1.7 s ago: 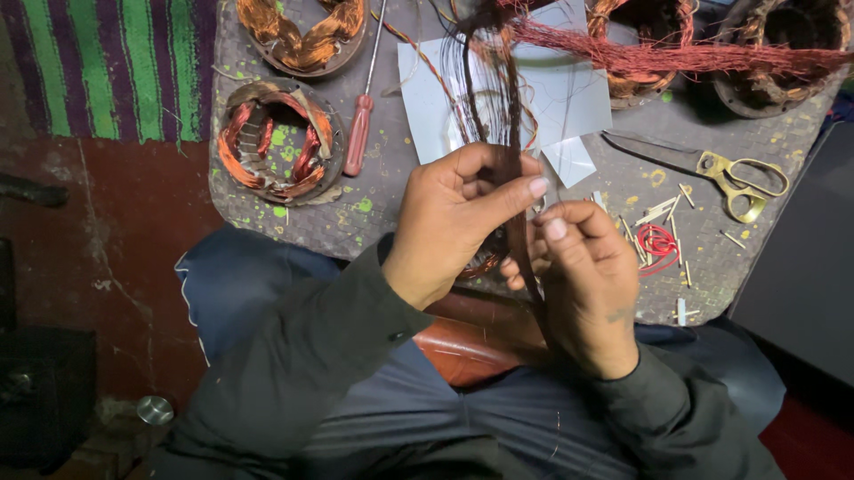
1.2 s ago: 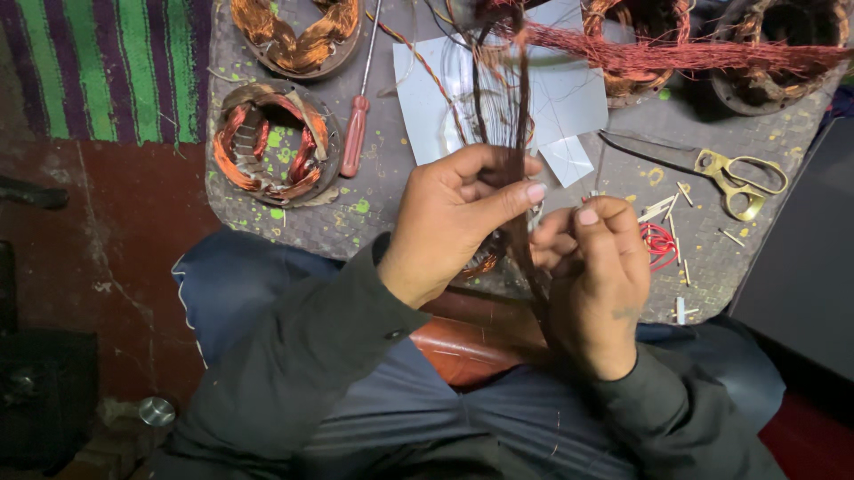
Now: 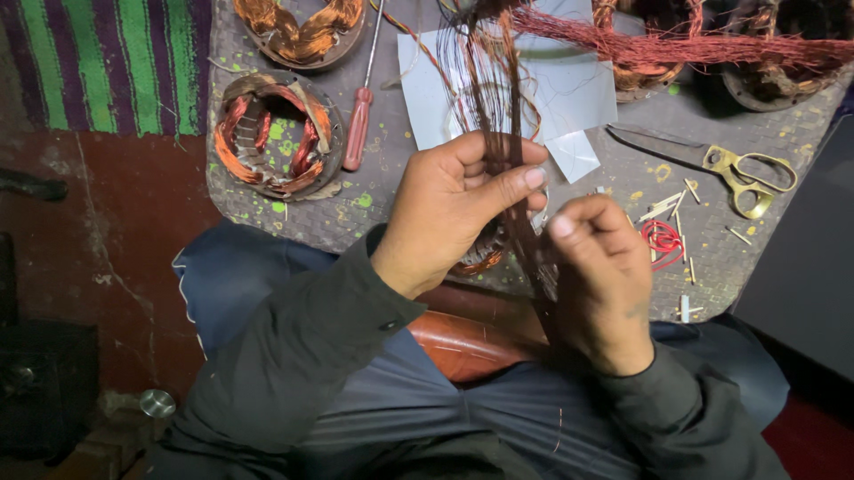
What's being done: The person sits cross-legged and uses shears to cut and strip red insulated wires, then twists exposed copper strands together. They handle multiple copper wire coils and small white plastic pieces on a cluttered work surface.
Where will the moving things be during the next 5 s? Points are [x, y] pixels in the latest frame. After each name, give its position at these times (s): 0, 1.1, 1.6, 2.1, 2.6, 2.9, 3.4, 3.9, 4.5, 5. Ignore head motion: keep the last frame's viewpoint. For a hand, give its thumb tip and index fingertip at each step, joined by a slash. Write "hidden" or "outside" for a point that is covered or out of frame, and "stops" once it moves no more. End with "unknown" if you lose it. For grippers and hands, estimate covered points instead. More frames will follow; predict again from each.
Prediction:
bundle of thin dark copper wire strands: [508, 165] [505, 167] [505, 168] [530, 175] [518, 173] [517, 171] [514, 168] stops
left hand: [529, 177]/[540, 154] [526, 174]/[535, 150] [526, 175]/[534, 148] [542, 198]/[543, 174] [536, 191]/[539, 167] [534, 188]/[538, 163] [531, 182]/[534, 160] stops
right hand: [563, 226]/[560, 223] [552, 229]/[546, 219] [571, 223]/[563, 218] [554, 225]/[554, 227] [576, 217]/[571, 225] [573, 217]/[563, 213] [574, 222]/[568, 223] [550, 228]/[546, 220] [561, 222]/[558, 226] [549, 228]/[542, 218]

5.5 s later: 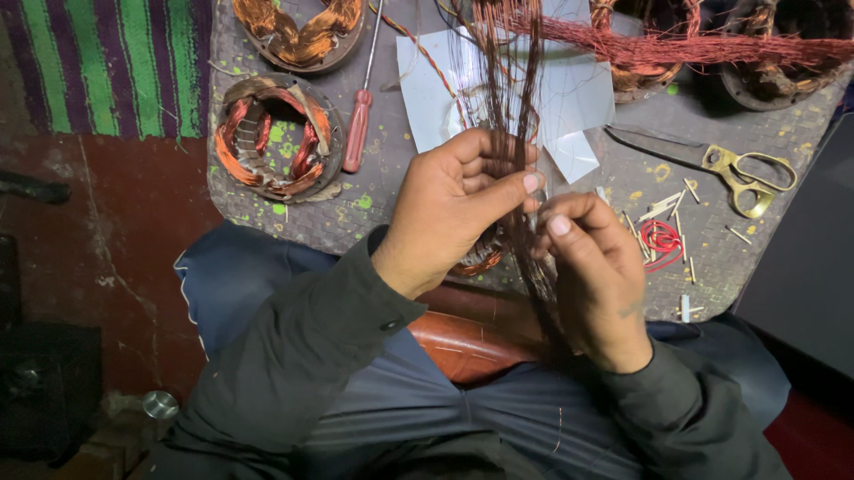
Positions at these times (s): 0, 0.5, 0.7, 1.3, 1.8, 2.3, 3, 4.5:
left hand: [529, 180]/[532, 158] [529, 179]/[535, 158] [527, 176]/[535, 157] [527, 174]/[532, 146] [531, 177]/[533, 149] [531, 179]/[534, 150] [526, 175]/[534, 150] [539, 198]/[540, 187]
right hand: [559, 225]/[552, 220] [559, 224]/[554, 215] [540, 231]/[540, 224] [556, 223]/[553, 220] [558, 220]/[552, 223] [552, 223]/[540, 218] [538, 229]/[534, 221] [579, 216]/[571, 228]

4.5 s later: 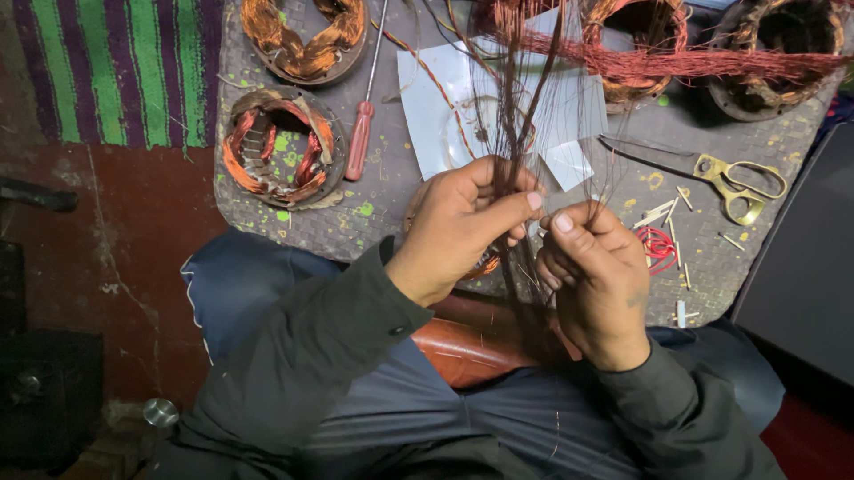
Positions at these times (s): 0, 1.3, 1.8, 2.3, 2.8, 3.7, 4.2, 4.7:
right hand: [571, 219]/[564, 231] [555, 227]/[557, 235] [558, 224]/[551, 222] [553, 232]/[555, 236] [554, 231]/[558, 237] [549, 232]/[541, 232] [543, 236]/[541, 232] [556, 232]/[558, 240]

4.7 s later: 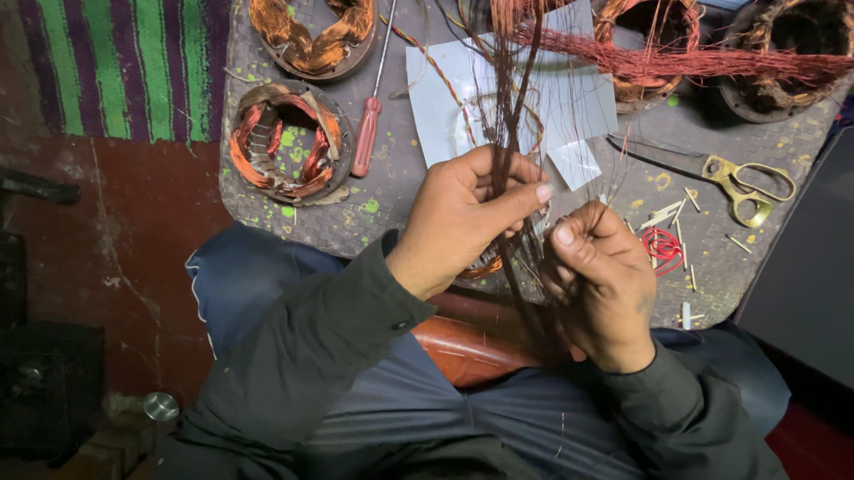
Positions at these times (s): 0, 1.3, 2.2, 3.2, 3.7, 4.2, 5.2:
bundle of thin dark copper wire strands: [506, 172] [504, 172] [524, 171] [535, 172] stops
left hand: [541, 194]/[540, 184] [541, 190]/[540, 177] [543, 193]/[545, 163] [544, 201]/[547, 176] [542, 198]/[543, 185] [540, 203]/[541, 177] [539, 199]/[544, 187]
right hand: [569, 230]/[570, 239] [536, 238]/[532, 232] [540, 231]/[554, 215] [564, 224]/[563, 226] [572, 222]/[568, 228] [573, 220]/[565, 224] [581, 220]/[574, 227]

